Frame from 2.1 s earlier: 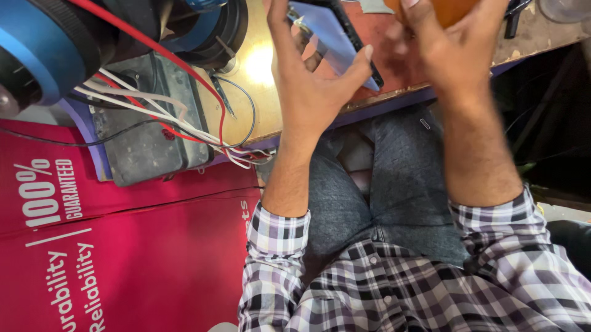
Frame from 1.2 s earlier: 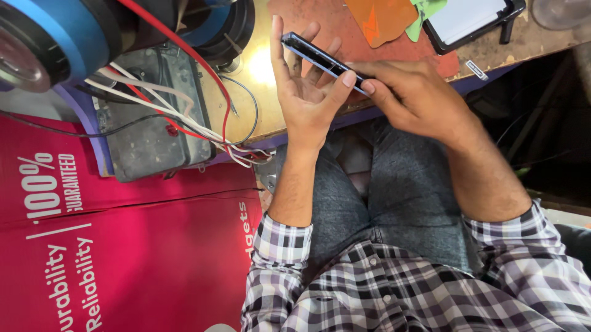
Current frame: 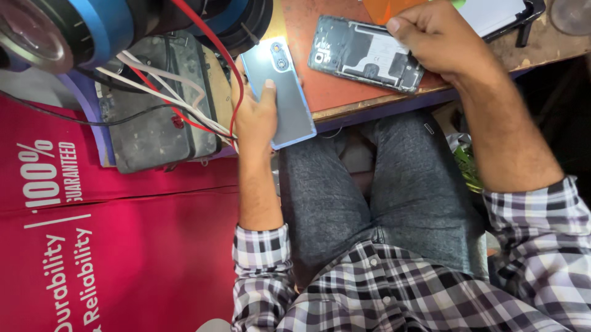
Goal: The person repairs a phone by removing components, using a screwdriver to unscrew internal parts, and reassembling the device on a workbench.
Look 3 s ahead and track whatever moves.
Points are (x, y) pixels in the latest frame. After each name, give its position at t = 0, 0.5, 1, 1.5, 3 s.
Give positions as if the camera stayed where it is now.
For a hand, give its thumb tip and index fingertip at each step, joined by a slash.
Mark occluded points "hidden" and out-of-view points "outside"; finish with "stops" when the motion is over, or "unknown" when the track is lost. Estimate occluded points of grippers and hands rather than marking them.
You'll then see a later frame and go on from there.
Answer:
phone body with exposed internals: (367, 53) (355, 48) (354, 54) (361, 54) (366, 65)
blue phone back cover: (280, 92) (273, 77) (281, 65) (268, 68) (268, 68)
red work mat: (342, 92) (342, 92) (342, 92) (342, 92) (385, 48)
left hand: (271, 81)/(252, 51) (266, 67)/(247, 54) (274, 61)/(262, 48) (346, 89)/(323, 44) (346, 125)/(330, 108)
right hand: (391, 25)/(396, 50) (371, 85)/(371, 15) (379, 71)/(370, 16) unknown

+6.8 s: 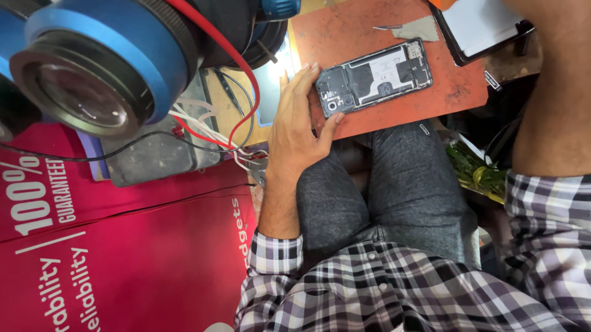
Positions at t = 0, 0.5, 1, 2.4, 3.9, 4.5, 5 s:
phone body with exposed internals: (374, 77) (376, 79) (375, 78) (402, 76) stops
black textured plastic tray: (480, 32) (480, 32) (480, 32) (480, 32) (343, 122) (346, 121) (349, 119)
white paper sheet: (480, 23) (480, 23) (461, 20) (401, 37) (342, 180) (337, 178) (340, 175)
grey cloth scrap: (417, 30) (417, 30) (417, 30) (417, 30) (348, 122) (326, 120) (326, 118)
orange precision screwdriver: hidden hidden hidden hidden (393, 141) (419, 13) (404, 16)
white rectangular strip: hidden hidden (482, 44) (482, 44) (373, 171) (365, 169) (366, 168)
left hand: (339, 115)/(313, 67) (340, 115)/(315, 68) (340, 115)/(314, 69) (375, 79)/(381, 66) (333, 145)/(326, 115) (329, 143)/(322, 110) (329, 139)/(321, 107)

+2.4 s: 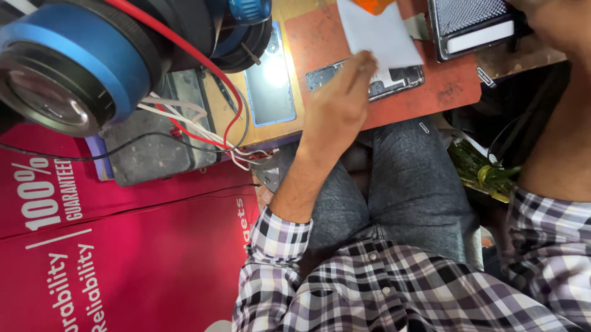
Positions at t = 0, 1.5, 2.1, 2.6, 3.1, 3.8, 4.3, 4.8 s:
black textured plastic tray: (473, 18) (334, 120) (337, 119) (339, 117) (340, 117) (365, 128) (385, 140) (365, 131)
white paper sheet: (379, 35) (333, 175) (329, 174) (331, 171) (331, 171) (356, 189) (356, 193) (355, 196)
grey cloth scrap: (417, 27) (341, 120) (321, 120) (322, 118) (321, 118) (344, 131) (373, 140) (342, 129)
orange precision screwdriver: hidden (384, 138) (411, 14) (396, 17) hidden hidden (403, 182) (443, 138)
white SIM tray: (486, 77) (486, 77) (486, 77) (486, 77) (486, 77) (429, 125) (387, 160) (355, 149)
white rectangular strip: (480, 37) (369, 170) (361, 168) (363, 166) (360, 167) (377, 188) (389, 206) (378, 190)
left hand: (367, 79)/(372, 66) (328, 144)/(321, 115) (324, 142)/(317, 110) (324, 138)/(316, 107) (321, 138)/(311, 108) (346, 146)/(331, 114) (379, 155)/(364, 131) (346, 144)/(332, 119)
right hand: outside (392, 116)/(376, 106) (394, 30)/(399, 14) (385, 31)/(391, 14) (476, 31)/(487, 9) (499, 96)/(514, 103) (402, 181)/(389, 163) (427, 140)/(436, 131)

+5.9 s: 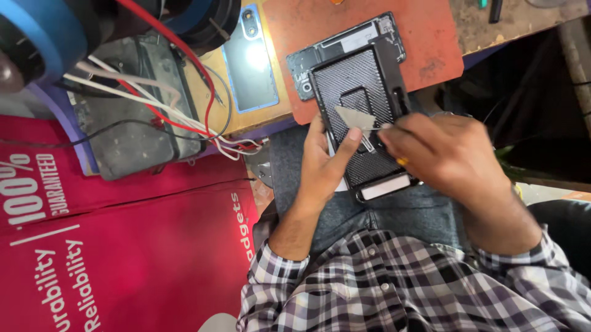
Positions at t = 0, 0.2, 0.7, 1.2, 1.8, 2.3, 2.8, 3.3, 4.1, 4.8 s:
phone body with exposed internals: (345, 46) (345, 46) (345, 46) (345, 46) (345, 46) (345, 46) (345, 46) (345, 46) (330, 23) (331, 23)
black textured plastic tray: (364, 120) (364, 126) (326, 111) (325, 114) (254, 219) hidden hidden hidden hidden hidden
white paper sheet: (340, 183) (340, 186) (328, 175) (326, 179) hidden hidden hidden hidden hidden hidden
grey cloth scrap: (356, 119) (357, 122) (317, 112) (313, 117) hidden hidden hidden hidden hidden hidden
orange precision screwdriver: (402, 161) (382, 153) (396, 173) (463, 150) hidden hidden (441, 81) outside (370, 20) (366, 19)
white SIM tray: (367, 143) (363, 151) (335, 138) (334, 141) hidden hidden hidden hidden hidden hidden
small dark SIM tray piece: (377, 127) (360, 129) (332, 133) (319, 139) hidden hidden hidden hidden hidden hidden
white rectangular strip: (386, 187) (384, 192) (365, 164) (414, 150) hidden hidden hidden hidden hidden hidden
left hand: (358, 132)/(348, 107) (361, 134)/(354, 112) (324, 119)/(309, 104) (321, 123)/(308, 110) (248, 220)/(247, 210) (249, 138)/(248, 133) (256, 155)/(255, 148) (300, 184)/(293, 173) (333, 80)/(297, 22) (336, 82)/(298, 29)
right hand: (397, 145)/(396, 134) (383, 146)/(372, 137) (369, 175)/(395, 146) (407, 159)/(417, 156) (462, 153)/(453, 151) (480, 134)/(461, 130) (447, 95)/(469, 69) (475, 9)/outside (363, 46)/outside (357, 36)/(387, 1)

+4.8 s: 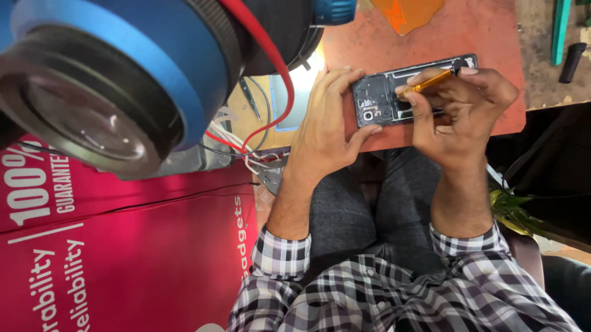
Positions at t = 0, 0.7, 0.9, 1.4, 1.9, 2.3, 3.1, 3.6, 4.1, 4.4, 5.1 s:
orange precision screwdriver: (432, 80) (438, 82) (435, 83) (428, 83) (419, 89) (417, 69) (412, 63) (421, 64) (414, 72) (420, 66) (433, 64)
left hand: (379, 129)/(355, 73) (377, 134)/(352, 78) (377, 134)/(352, 78) (376, 134)/(352, 78) (378, 132)/(355, 79) (374, 121)/(356, 81) (384, 130)/(361, 76) (385, 132)/(377, 102) (386, 133)/(379, 102) (386, 132)/(373, 88) (370, 113)/(366, 95)
right hand: (414, 92)/(465, 73) (419, 90)/(475, 75) (417, 91)/(471, 77) (412, 92)/(459, 77) (408, 100)/(449, 86) (398, 86)/(447, 51) (396, 81)/(425, 40) (397, 78)/(440, 39) (392, 97)/(437, 52) (394, 90)/(443, 44) (418, 79)/(464, 44)

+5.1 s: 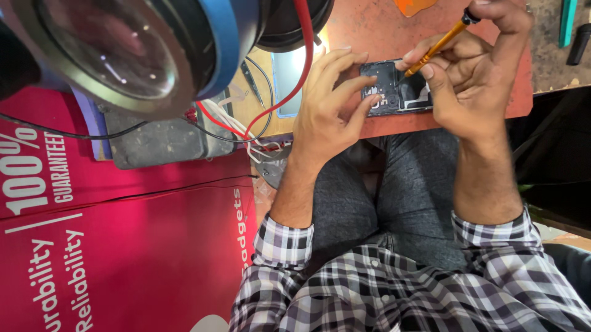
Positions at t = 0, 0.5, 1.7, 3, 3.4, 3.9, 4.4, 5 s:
orange precision screwdriver: (440, 44) (445, 26) (410, 44) (407, 36) (414, 35) (442, 20) (407, 30) (498, 31)
left hand: (374, 98)/(370, 79) (366, 87)/(364, 77) (338, 80)/(343, 51) (388, 114)/(379, 70) (388, 114)/(378, 71) (388, 115)/(375, 71) (344, 76)/(341, 65) (312, 71)/(318, 53)
right hand: (423, 62)/(472, 21) (409, 53)/(469, 12) (404, 59)/(425, 21) (399, 60)/(424, 12) (407, 56)/outside (431, 32)/outside (383, 47)/(397, 21) (458, 45)/(487, 24)

